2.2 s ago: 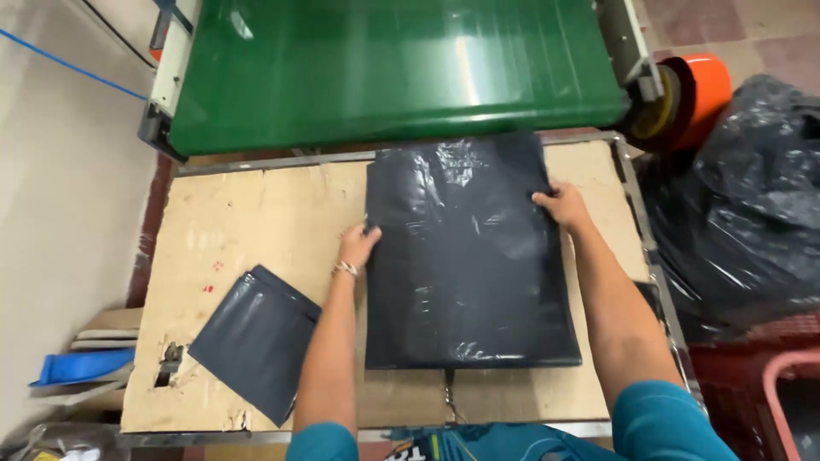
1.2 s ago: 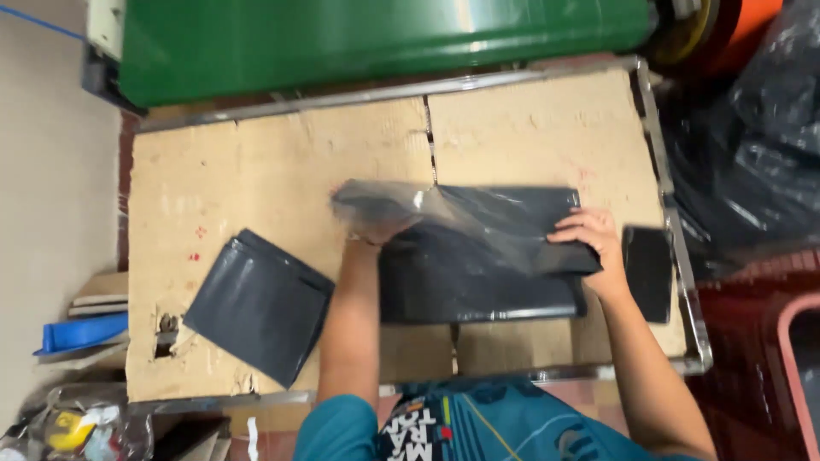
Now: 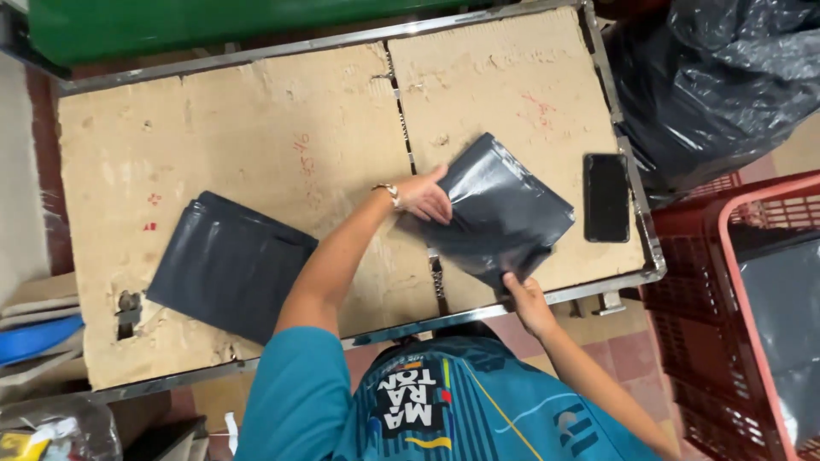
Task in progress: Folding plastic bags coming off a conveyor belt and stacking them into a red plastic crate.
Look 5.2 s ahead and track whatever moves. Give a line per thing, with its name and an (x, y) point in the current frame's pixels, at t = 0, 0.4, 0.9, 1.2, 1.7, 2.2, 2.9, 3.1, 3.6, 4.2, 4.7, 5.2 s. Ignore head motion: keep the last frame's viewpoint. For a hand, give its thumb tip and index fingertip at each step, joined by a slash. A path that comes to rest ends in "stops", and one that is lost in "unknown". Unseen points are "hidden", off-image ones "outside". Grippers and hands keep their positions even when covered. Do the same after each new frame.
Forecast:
black plastic bag: (493, 211) (496, 214) (485, 244) (252, 260) (251, 261) (295, 305) (815, 308) (776, 303) (802, 301) (793, 276) hidden hidden
left hand: (444, 162)/(454, 212) (457, 180)/(434, 168) (389, 267)/(385, 266) (173, 260)/(152, 259) (218, 234)/(190, 227) (272, 299)/(272, 266) (781, 263)/(762, 247) (766, 259)/(755, 232) (763, 340)/(753, 294) (648, 333)/(642, 323) (334, 325)/(327, 311) (239, 265)/(238, 255)
right hand: (510, 280)/(498, 285) (524, 258)/(514, 262) (489, 235)/(486, 200) (321, 280)/(318, 266) (288, 280)/(316, 245) (325, 297)/(323, 258) outside (797, 330)/(807, 337) outside (813, 251)/outside (476, 221)/(490, 187) (425, 221)/(456, 183)

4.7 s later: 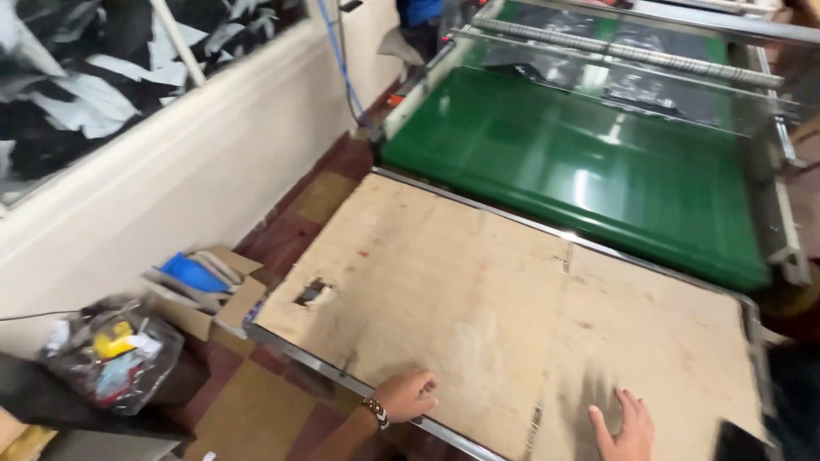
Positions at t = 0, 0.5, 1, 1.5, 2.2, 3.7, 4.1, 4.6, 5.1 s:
black plastic bag: (538, 54) (538, 54) (538, 54) (538, 54) (486, 136) (453, 251) (451, 254) (452, 254) (457, 274)
black plastic bag: (666, 79) (666, 79) (666, 79) (666, 79) (658, 186) (630, 273) stops
left hand: (435, 401)/(432, 389) (397, 312)/(397, 307) (415, 292)/(412, 293) (460, 221)/(457, 227) (436, 185)/(451, 198) (388, 309)/(369, 283) (449, 340)/(445, 302) (455, 375)/(467, 334) (304, 349)/(322, 342)
right hand: (593, 409)/(620, 388) (543, 381)/(585, 369) (556, 372)/(588, 369) (607, 284)/(605, 288) (637, 253)/(620, 260) (481, 341)/(500, 345) (482, 336)/(505, 335) (485, 341)/(493, 317) (525, 381)/(509, 345)

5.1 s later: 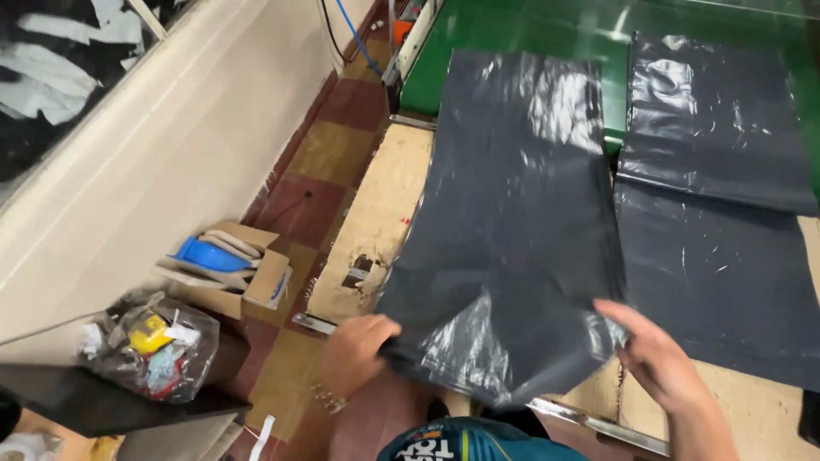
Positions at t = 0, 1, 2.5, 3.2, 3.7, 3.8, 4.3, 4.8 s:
black plastic bag: (512, 230) (516, 229) (499, 265) (506, 275) (502, 282) (482, 286) (464, 292) (463, 282)
black plastic bag: (717, 205) (717, 205) (717, 205) (717, 205) (717, 205) (717, 205) (717, 205) (733, 217)
left hand: (377, 346)/(398, 337) (425, 263)/(415, 272) (423, 205)/(432, 218) (500, 266)/(496, 233) (429, 336)/(420, 327) (443, 352)/(433, 344) (413, 266)/(406, 259) (623, 350)/(641, 306)
right hand: (628, 351)/(599, 310) (575, 211)/(599, 216) (577, 297)/(570, 299) (480, 253)/(499, 226) (449, 358)/(457, 311) (458, 362)/(454, 332) (557, 334)/(550, 329) (750, 311)/(805, 313)

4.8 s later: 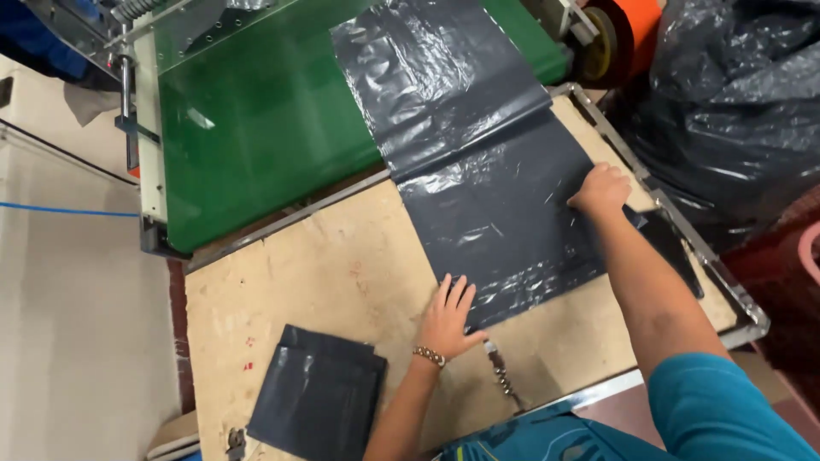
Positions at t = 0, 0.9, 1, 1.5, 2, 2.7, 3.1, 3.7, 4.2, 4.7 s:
black plastic bag: (480, 160) (485, 174) (500, 236) (495, 290) (472, 243) (475, 241) (483, 284) (488, 279) (506, 285) (554, 277)
left hand: (485, 335)/(472, 287) (436, 349)/(433, 332) (432, 429)/(428, 419) (349, 298)/(361, 279) (404, 286)/(386, 287) (400, 242)/(428, 230) (374, 295)/(371, 288) (423, 363)/(422, 357) (525, 387)/(511, 382) (494, 247)/(488, 256)
right hand: (567, 204)/(604, 176) (643, 211)/(614, 181) (687, 251)/(659, 236) (619, 240)/(615, 233) (502, 168)/(523, 150) (515, 177)/(519, 167) (579, 271)/(565, 255) (593, 295)/(582, 296) (526, 370)/(503, 342) (603, 327)/(595, 325)

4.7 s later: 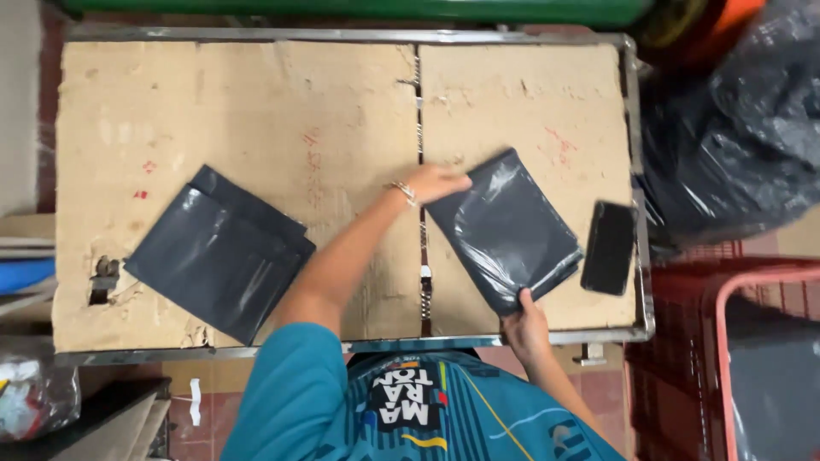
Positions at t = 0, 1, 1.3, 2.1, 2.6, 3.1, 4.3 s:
black plastic bag: (505, 230) (450, 271) (438, 290) (225, 252) (222, 248) (230, 258) outside
left hand: (471, 180)/(457, 185) (171, 237)/(164, 234) (182, 224)/(166, 237) (164, 238)/(154, 231) (183, 250)/(139, 218) (207, 209)/(187, 189) (716, 460)/(715, 437)
right hand: (524, 289)/(517, 285) (479, 285)/(488, 280) (468, 302)/(476, 289) (253, 274)/(262, 264) (233, 330)/(212, 298) (202, 309)/(209, 262) outside

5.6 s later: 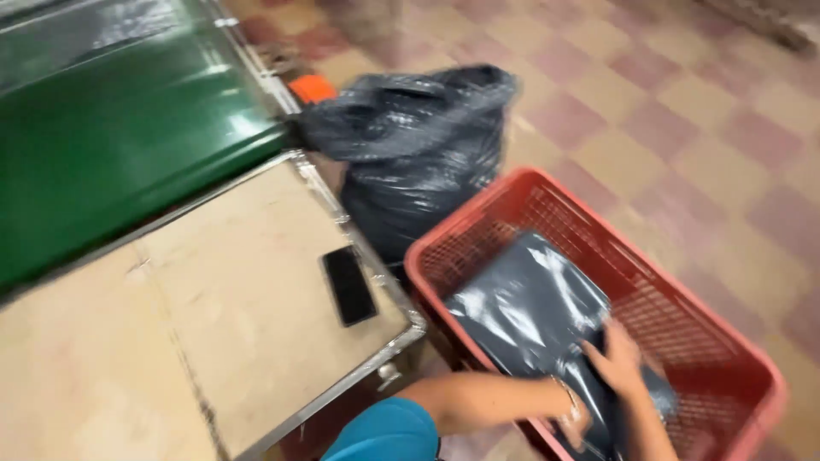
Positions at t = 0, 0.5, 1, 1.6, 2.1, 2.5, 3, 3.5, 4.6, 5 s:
black plastic bag: outside outside outside outside (133, 195) (124, 275) stops
left hand: (583, 434)/(580, 423) (248, 431)/(257, 437) outside/(15, 378) outside outside outside outside outside outside/(9, 407) outside
right hand: (581, 340)/(597, 311) (374, 348)/(372, 337) (214, 299)/(217, 296) (187, 195)/(188, 207) (261, 283)/(261, 281) outside/(60, 409) (55, 388)/(66, 363) (98, 422)/(136, 372) (46, 316)/(47, 306) (90, 435)/(70, 443)

